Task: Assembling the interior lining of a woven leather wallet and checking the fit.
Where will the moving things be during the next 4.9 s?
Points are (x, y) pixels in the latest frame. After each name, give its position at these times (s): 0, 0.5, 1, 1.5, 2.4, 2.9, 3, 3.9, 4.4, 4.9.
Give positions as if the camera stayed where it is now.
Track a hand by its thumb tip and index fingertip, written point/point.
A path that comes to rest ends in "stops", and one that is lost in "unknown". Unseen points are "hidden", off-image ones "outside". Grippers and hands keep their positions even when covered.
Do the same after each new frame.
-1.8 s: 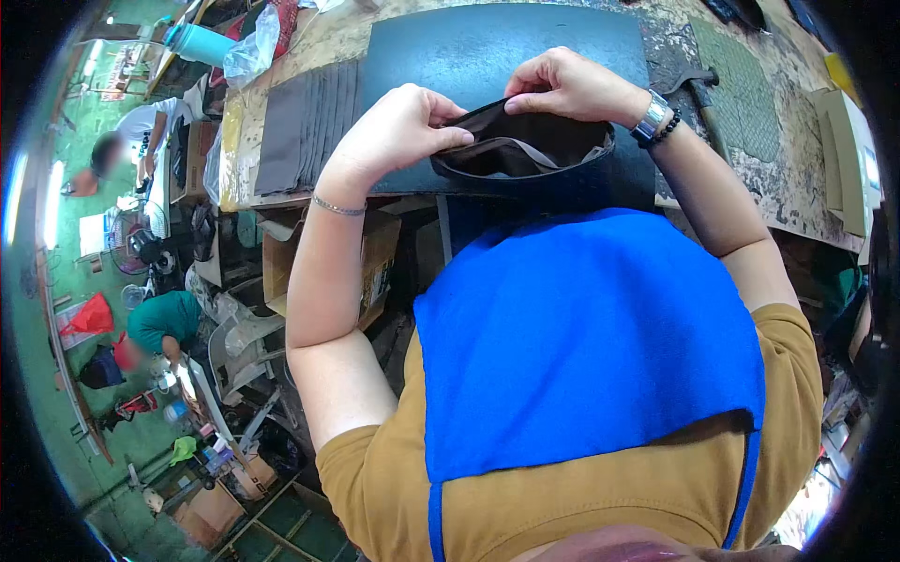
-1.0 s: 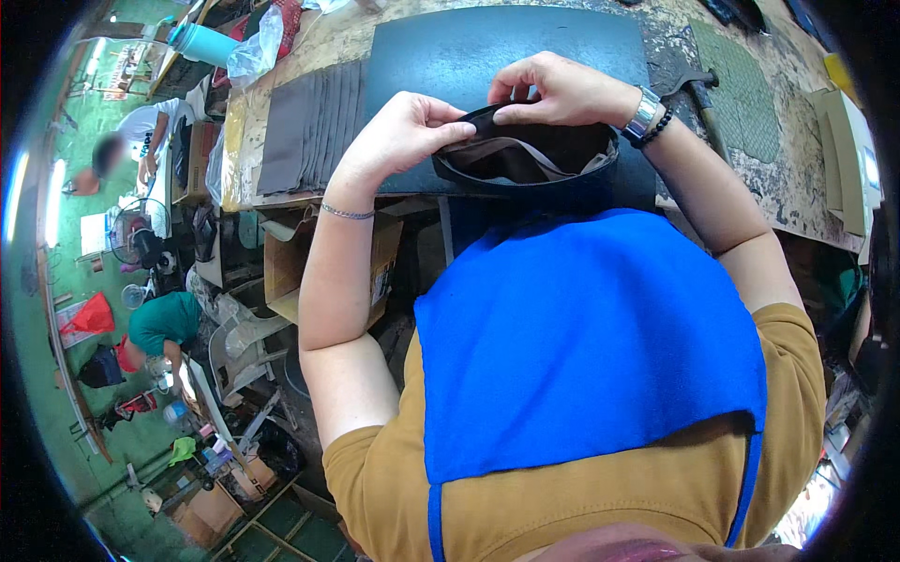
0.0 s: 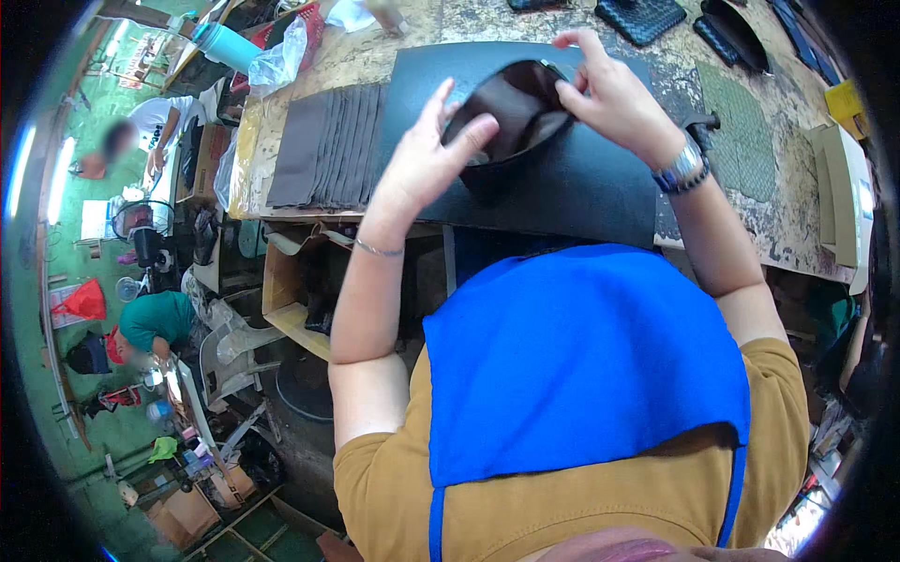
black woven leather zip pouch with brown lining: (509, 126) (527, 163) (534, 178) (526, 178) (537, 180) (541, 179) (540, 178) (540, 186) stops
left hand: (488, 125)/(440, 81) (480, 172)/(456, 118) (466, 167)/(451, 123) (474, 172)/(462, 118) (487, 157)/(481, 111) (494, 164)/(488, 106) (495, 163)/(487, 104) (500, 168)/(494, 106) (512, 156)/(498, 109) (520, 147)/(513, 100)
right hand: (565, 83)/(561, 52) (524, 141)/(518, 104) (521, 163)/(526, 156) (515, 137)/(520, 127) (542, 144)/(547, 135) (552, 132)/(558, 124) stops

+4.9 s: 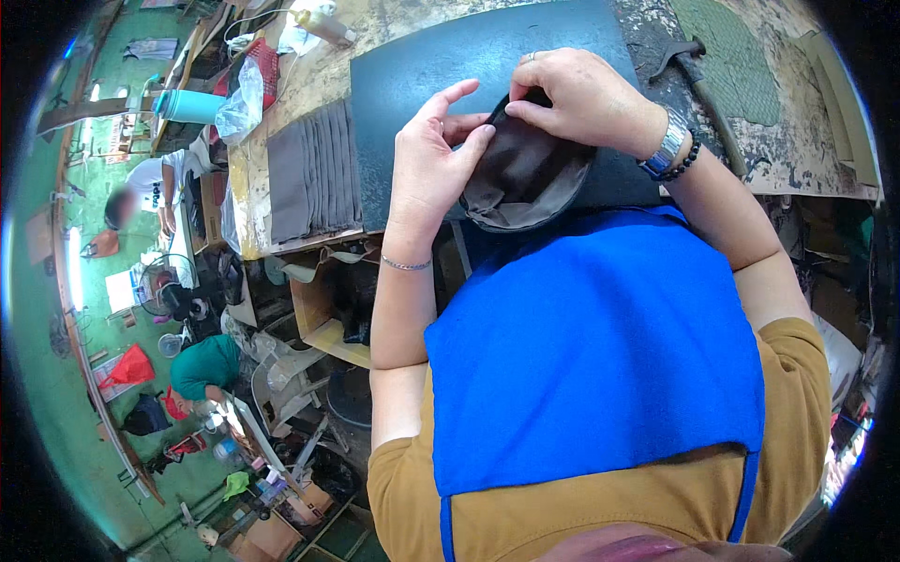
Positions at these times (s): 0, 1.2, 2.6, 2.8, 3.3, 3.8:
black woven leather zip pouch with brown lining: (525, 169) (529, 164) (542, 166) (538, 162) (536, 164) (518, 115)
left hand: (494, 132)/(473, 83) (505, 121)/(498, 60) (540, 93)/(539, 56) (541, 89)/(542, 54) (541, 74)/(536, 39) (469, 144)/(416, 106)

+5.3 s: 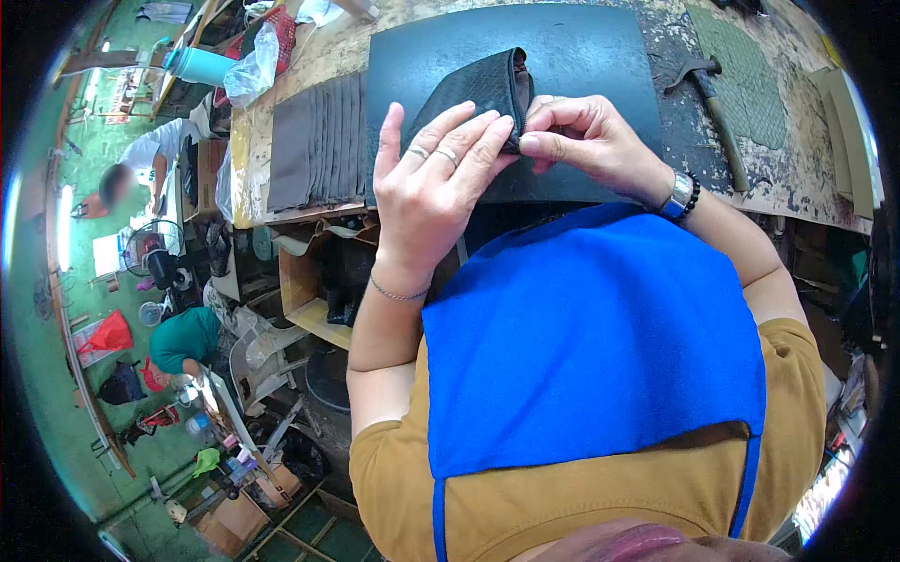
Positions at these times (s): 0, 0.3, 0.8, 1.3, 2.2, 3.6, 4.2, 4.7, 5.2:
black woven leather zip pouch with brown lining: (475, 101) (472, 91) (528, 97) (524, 128) (474, 82) (500, 81) (525, 100) (540, 110) (548, 119)
left hand: (505, 156)/(508, 122) (496, 146)/(500, 120) (485, 157)/(485, 120) (479, 138)/(470, 104) (437, 24)/(429, 4) (471, 37)/(448, 19) (425, 21)/outside (497, 96)/(482, 53) (470, 83)/(474, 64)
right hand: (528, 145)/(520, 150) (532, 145)/(535, 131) (523, 147)/(528, 134) (529, 130)/(498, 104) (463, 16)/(447, 11) (477, 34)/(485, 21) (487, 35)/(465, 22) (515, 64)/(487, 49) (535, 69)/(501, 48)

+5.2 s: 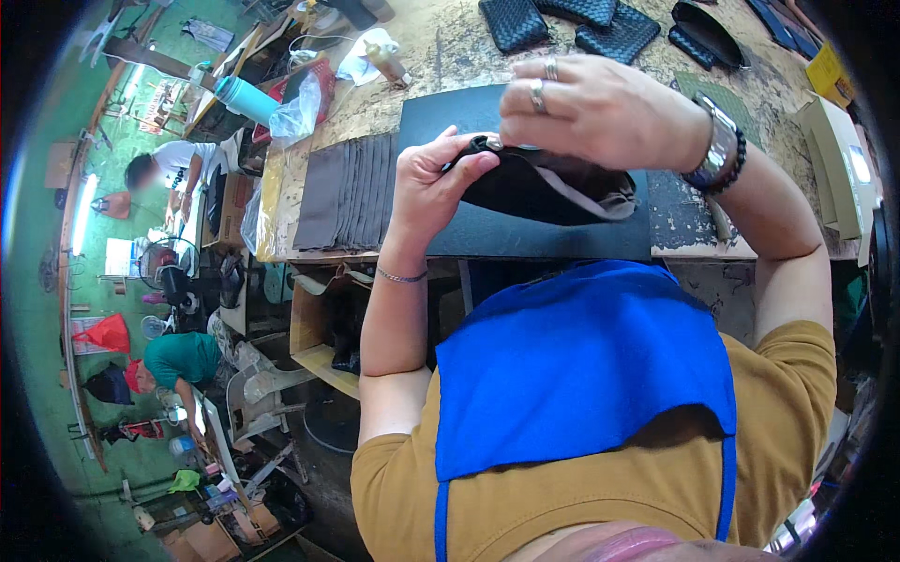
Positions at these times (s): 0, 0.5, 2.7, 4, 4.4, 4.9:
black woven leather zip pouch with brown lining: (548, 185) (344, 284) hidden hidden hidden hidden
black woven leather zip pouch with brown lining: (617, 34) (620, 36) (542, 158) (499, 161) (506, 172) (510, 202)
black woven leather zip pouch with dark lining: (707, 34) (707, 34) (690, 30) (569, 53) stops
left hand: (489, 155)/(493, 139) (261, 311)/(282, 284) (98, 361)/(62, 269) (471, 174)/(423, 145) (462, 168)/(404, 123) (461, 166)/(433, 134)
right hand: (538, 145)/(514, 128) (597, 70)/(601, 46) (722, 49)/(729, 47) (526, 214)/(527, 200) (549, 175)/(546, 163) (493, 167)/(482, 136)

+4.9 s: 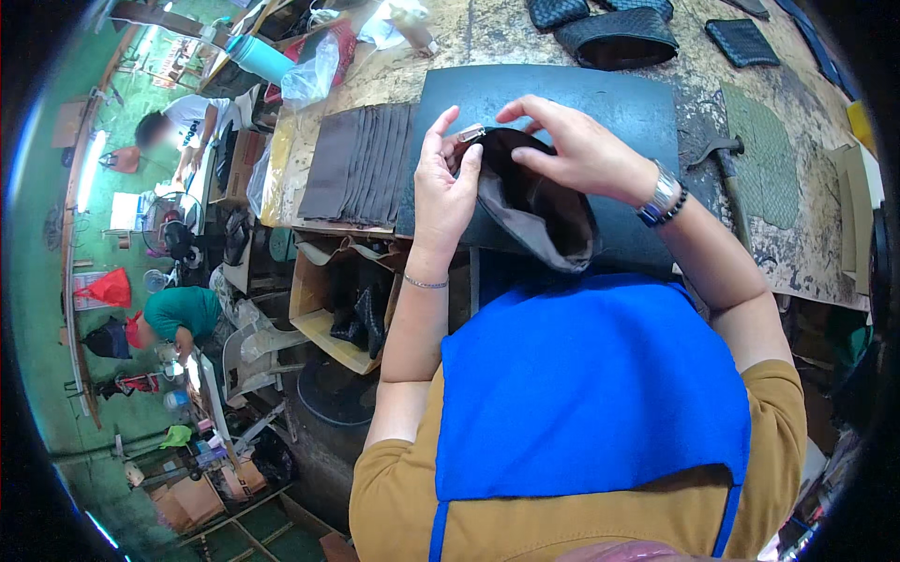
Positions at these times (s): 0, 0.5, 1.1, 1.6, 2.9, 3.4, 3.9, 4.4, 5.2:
black woven leather zip pouch with brown lining: (534, 200) (534, 203) (536, 202) (514, 173) (335, 317) hidden hidden hidden hidden
black woven leather zip pouch with dark lining: (619, 39) (619, 39) (619, 39) (619, 39) (609, 40) (563, 94) (544, 187) (548, 205) (560, 203)
left hand: (483, 147)/(457, 108) (480, 156)/(472, 129) (473, 159)/(459, 129) (550, 240)/(543, 205) (271, 313)/(275, 307) (364, 216)/(363, 203) (501, 186)/(500, 132) (520, 140)/(520, 123) (521, 159)/(529, 147)
right hand: (519, 153)/(510, 118) (514, 154)/(503, 140) (500, 153)/(497, 128) (565, 236)/(556, 210) (623, 52)/(620, 32) (606, 80)/(585, 81) (568, 146)/(570, 87) (558, 138)/(537, 109) (556, 156)/(549, 147)

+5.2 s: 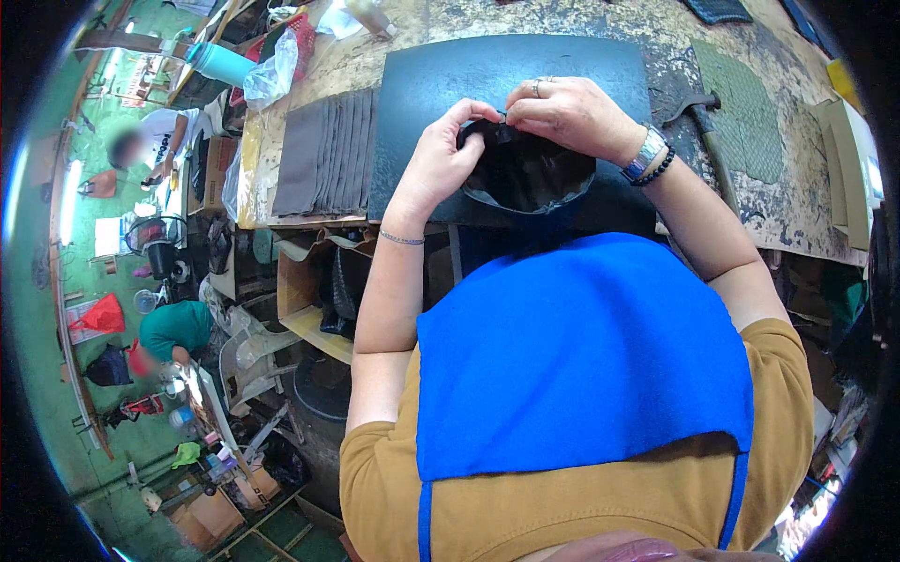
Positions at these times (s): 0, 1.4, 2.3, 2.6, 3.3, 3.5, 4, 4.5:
black woven leather zip pouch with dark lining: (529, 171) (530, 169) (531, 173) (525, 174) (524, 175) (527, 173) (516, 128) (519, 103)
left hand: (487, 131)/(494, 119) (492, 135)/(490, 130) (491, 153)/(486, 147) (496, 142)/(485, 131) (488, 138)/(473, 121) (493, 138)/(483, 118) (484, 124)/(457, 65) (493, 140)/(475, 98)
right hand: (523, 125)/(515, 116) (526, 142)/(528, 130) (531, 151)/(522, 148) (525, 149)/(514, 144) (515, 147)/(520, 119) (510, 143)/(508, 117) (519, 111)/(509, 94) (515, 143)/(522, 109)

